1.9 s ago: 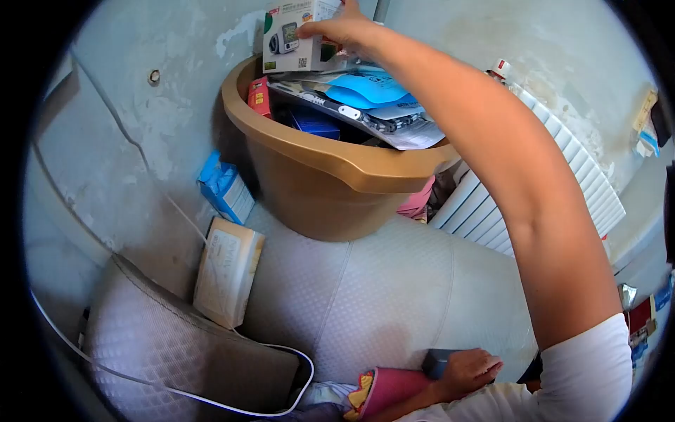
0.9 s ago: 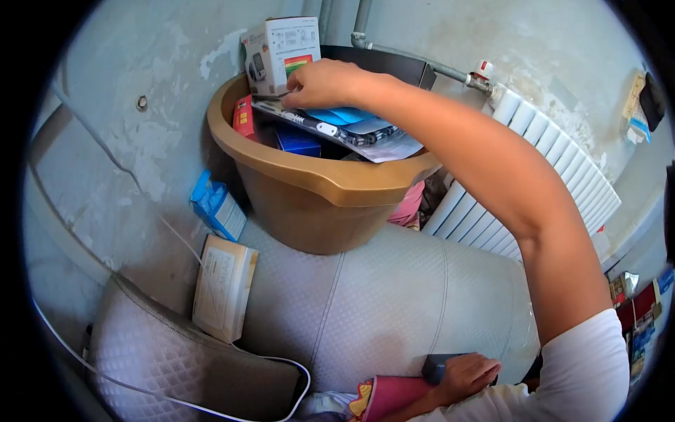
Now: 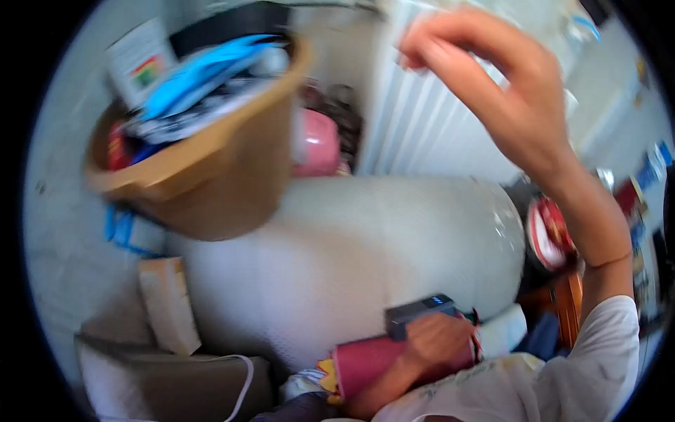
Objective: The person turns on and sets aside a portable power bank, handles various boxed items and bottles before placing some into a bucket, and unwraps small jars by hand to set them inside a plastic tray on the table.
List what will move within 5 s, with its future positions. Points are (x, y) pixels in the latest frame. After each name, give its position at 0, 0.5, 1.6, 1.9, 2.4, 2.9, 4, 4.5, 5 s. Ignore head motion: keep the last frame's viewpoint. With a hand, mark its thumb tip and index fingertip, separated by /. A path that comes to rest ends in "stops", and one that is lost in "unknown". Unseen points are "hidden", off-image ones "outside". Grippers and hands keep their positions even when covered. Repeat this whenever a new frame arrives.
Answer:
long white and blue carton: hidden (622, 349) (624, 352) (627, 341) (634, 337) (624, 358) (618, 327) (619, 322) (618, 300)
white bottle with blue label: hidden (607, 319) (607, 319) (607, 319) (607, 319) (607, 319) (627, 314) (620, 343) (603, 320)
left hand: (465, 324)/(465, 325) (459, 284)/(451, 285) (606, 349)/(605, 339) (613, 331)/(607, 329) (609, 351)/(607, 342) (600, 368)/(598, 363) (603, 337)/(595, 339) (604, 332)/(596, 334) (604, 313)/(595, 316)
right hand: (430, 61)/(402, 50) (591, 342)/(590, 339) (606, 364)/(605, 361) (606, 357)/(615, 348) (613, 357)/(623, 345) (618, 356)/(615, 350) (624, 316)/(627, 315) (624, 340)/(626, 340) (609, 317)/(609, 320)

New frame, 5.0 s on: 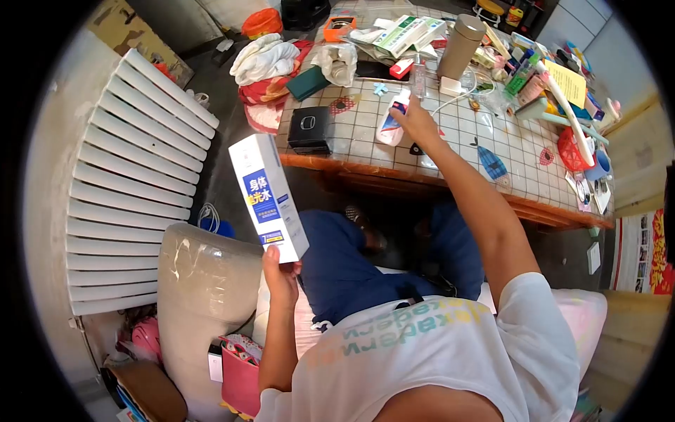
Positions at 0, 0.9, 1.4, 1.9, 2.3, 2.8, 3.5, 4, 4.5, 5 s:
long white and blue carton: (268, 197) (226, 235) (141, 340) outside outside outside outside hidden hidden hidden
left hand: (268, 245)/(282, 238) (269, 287)/(267, 292) (227, 363)/(232, 373) (200, 366)/(206, 375) (202, 376)/(209, 386) (202, 381)/(210, 389) (205, 382)/(213, 389) (198, 375)/(206, 378) unknown
right hand: (393, 111)/(411, 102) (267, 260)/(268, 252) (158, 335)/(163, 330) (126, 409)/(132, 406) outside outside (153, 411)/(150, 408) (351, 214)/(360, 217) unknown

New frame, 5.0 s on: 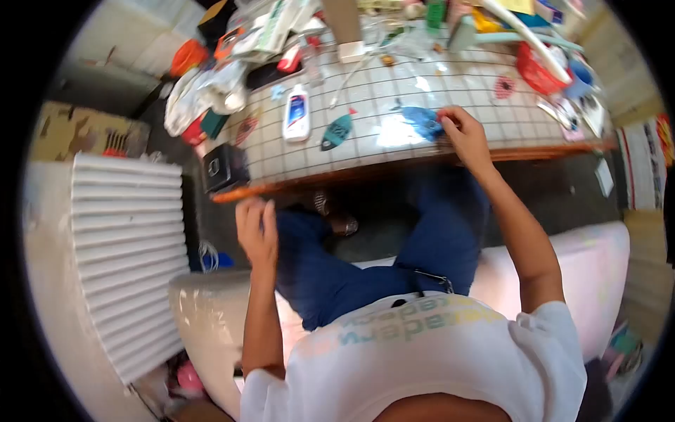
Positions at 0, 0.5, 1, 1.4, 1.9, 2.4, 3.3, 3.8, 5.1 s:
white bottle with blue label: (296, 114) (296, 114) (296, 114) (296, 114) (298, 108) (349, 132) (400, 97) (385, 105) (378, 143)
small black box: (225, 168) (225, 164) (335, 191) (374, 150) (476, 101) (438, 95) (450, 81) stops
white padded plastic bag: (225, 89) (225, 89) (225, 89) (225, 89) (225, 89) (225, 89) (222, 87) (212, 48) (299, 177)
left hand: (267, 207)/(264, 208) (232, 162)/(200, 161) (316, 205)/(304, 171) (313, 190)/(314, 173) (310, 126)/(288, 105) (355, 143)/(335, 123) (227, 99)/(213, 100) (185, 57)/(190, 57) (275, 180)/(275, 171)
right hand: (444, 118)/(440, 113) (448, 165)/(443, 161) (330, 208)/(342, 152) (365, 158)/(392, 123) (479, 107)/(489, 103) (434, 122)/(443, 104) (393, 107)/(404, 75) (380, 106)/(380, 81) (321, 207)/(308, 193)

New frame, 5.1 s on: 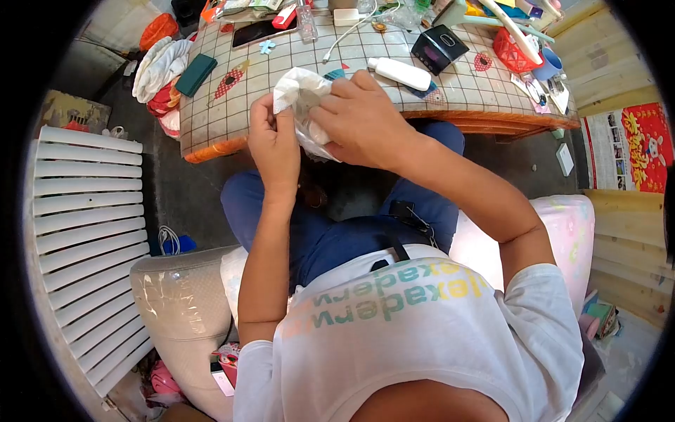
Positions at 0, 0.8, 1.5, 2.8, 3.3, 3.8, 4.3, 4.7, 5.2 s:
white padded plastic bag: (306, 109) (274, 166) (324, 154) (322, 163) (344, 143) (217, 115) (215, 145) (157, 179) (158, 2)
silver-lidded jar of beige powder: hidden hidden hidden hidden hidden (350, 114) (337, 124) (310, 130) (303, 94)
silver-lidded jar with large white label: hidden hidden hidden hidden hidden (338, 156) (329, 163) (303, 166) (286, 124)
left hand: (286, 103)/(284, 97) (229, 143)/(224, 137) (297, 149)/(289, 140) (390, 176)/(391, 152) (267, 137)/(271, 134) (177, 150)/(185, 144) (165, 156)/(172, 130) (164, 215)/(169, 206) (159, 17)/(169, 16)
right hand: (332, 136)/(323, 117) (362, 79)/(375, 61) (333, 161)/(321, 151) (345, 173)/(338, 153) (360, 152)/(346, 135) (364, 147)/(362, 108) (350, 153)/(352, 116) (320, 158)/(322, 124) (307, 118)/(316, 93)

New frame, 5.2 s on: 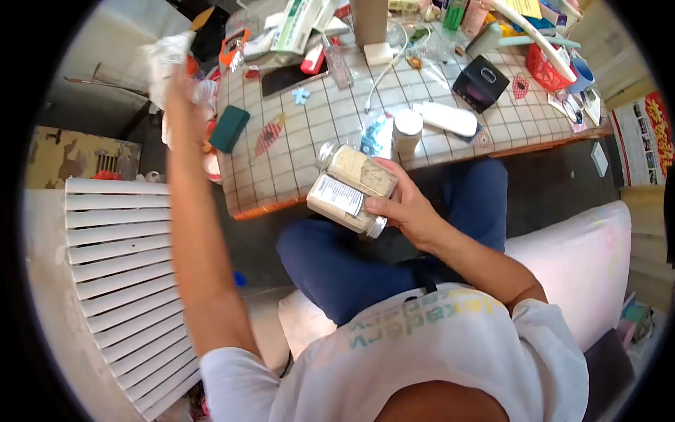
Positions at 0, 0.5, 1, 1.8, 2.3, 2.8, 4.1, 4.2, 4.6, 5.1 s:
silver-lidded jar of beige powder: (358, 171) (338, 168) (324, 178) (285, 148) (279, 151) (277, 241) (328, 229) (306, 187) (253, 154) (256, 150)
silver-lidded jar with large white label: (345, 206) (321, 202) (302, 207) (272, 175) (266, 179) (260, 265) (290, 263) (268, 257) (269, 284) (287, 284)
clear plastic tray: outside outside (250, 1) (247, 4) (215, 7) (242, 128) (285, 151) stops
left hand: (173, 82)/(185, 77) (317, 194)/(317, 167) (274, 209)/(289, 163) (249, 181)/(265, 147) (244, 186)/(259, 147) (235, 276)/(256, 215) (261, 274)/(263, 219) (238, 264)/(251, 228) (236, 282)/(253, 256) (260, 284)/(268, 250)
right hand: (369, 205)/(369, 164) (356, 207)/(355, 158) (341, 210)/(345, 171) (249, 11)/outside (236, 1)/outside (303, 156)/(300, 146) (322, 241)/(295, 177) (303, 207)/(286, 140) (252, 161)/(248, 130) (258, 146)/(242, 131)

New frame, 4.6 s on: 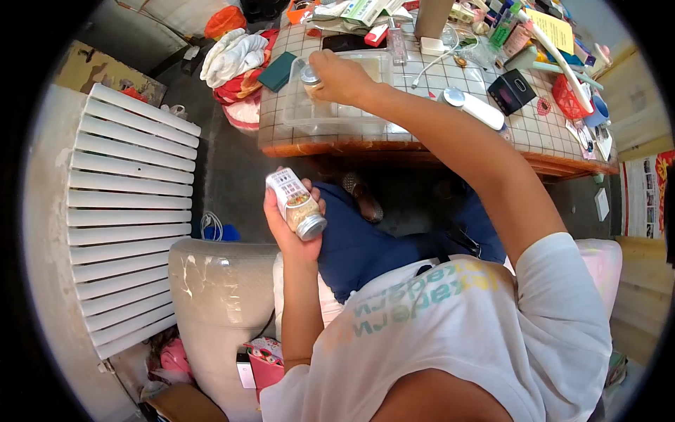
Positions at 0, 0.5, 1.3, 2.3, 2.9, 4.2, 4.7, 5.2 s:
silver-lidded jar of brown powder: (450, 101) (450, 101) (450, 101) hidden (448, 108) (314, 118) (317, 123) (317, 123)
silver-lidded jar with large white label: (295, 204) (313, 209) (342, 100) (343, 79) (350, 81) stops
left hand: (266, 189)/(290, 169) (289, 197)/(304, 171) (309, 129)/(319, 119) (319, 130)/(306, 116) (343, 128)/(339, 118) (335, 140)/(322, 129) (314, 133)/(299, 122) (302, 169)/(292, 163)
right hand: (311, 90)/(316, 64) (318, 82)/(308, 65) (364, 112)/(359, 72) (347, 78)/(336, 59) (440, 116)/(440, 87) (322, 129)/(315, 108) (364, 92)/(357, 79) (457, 61)/(451, 49)

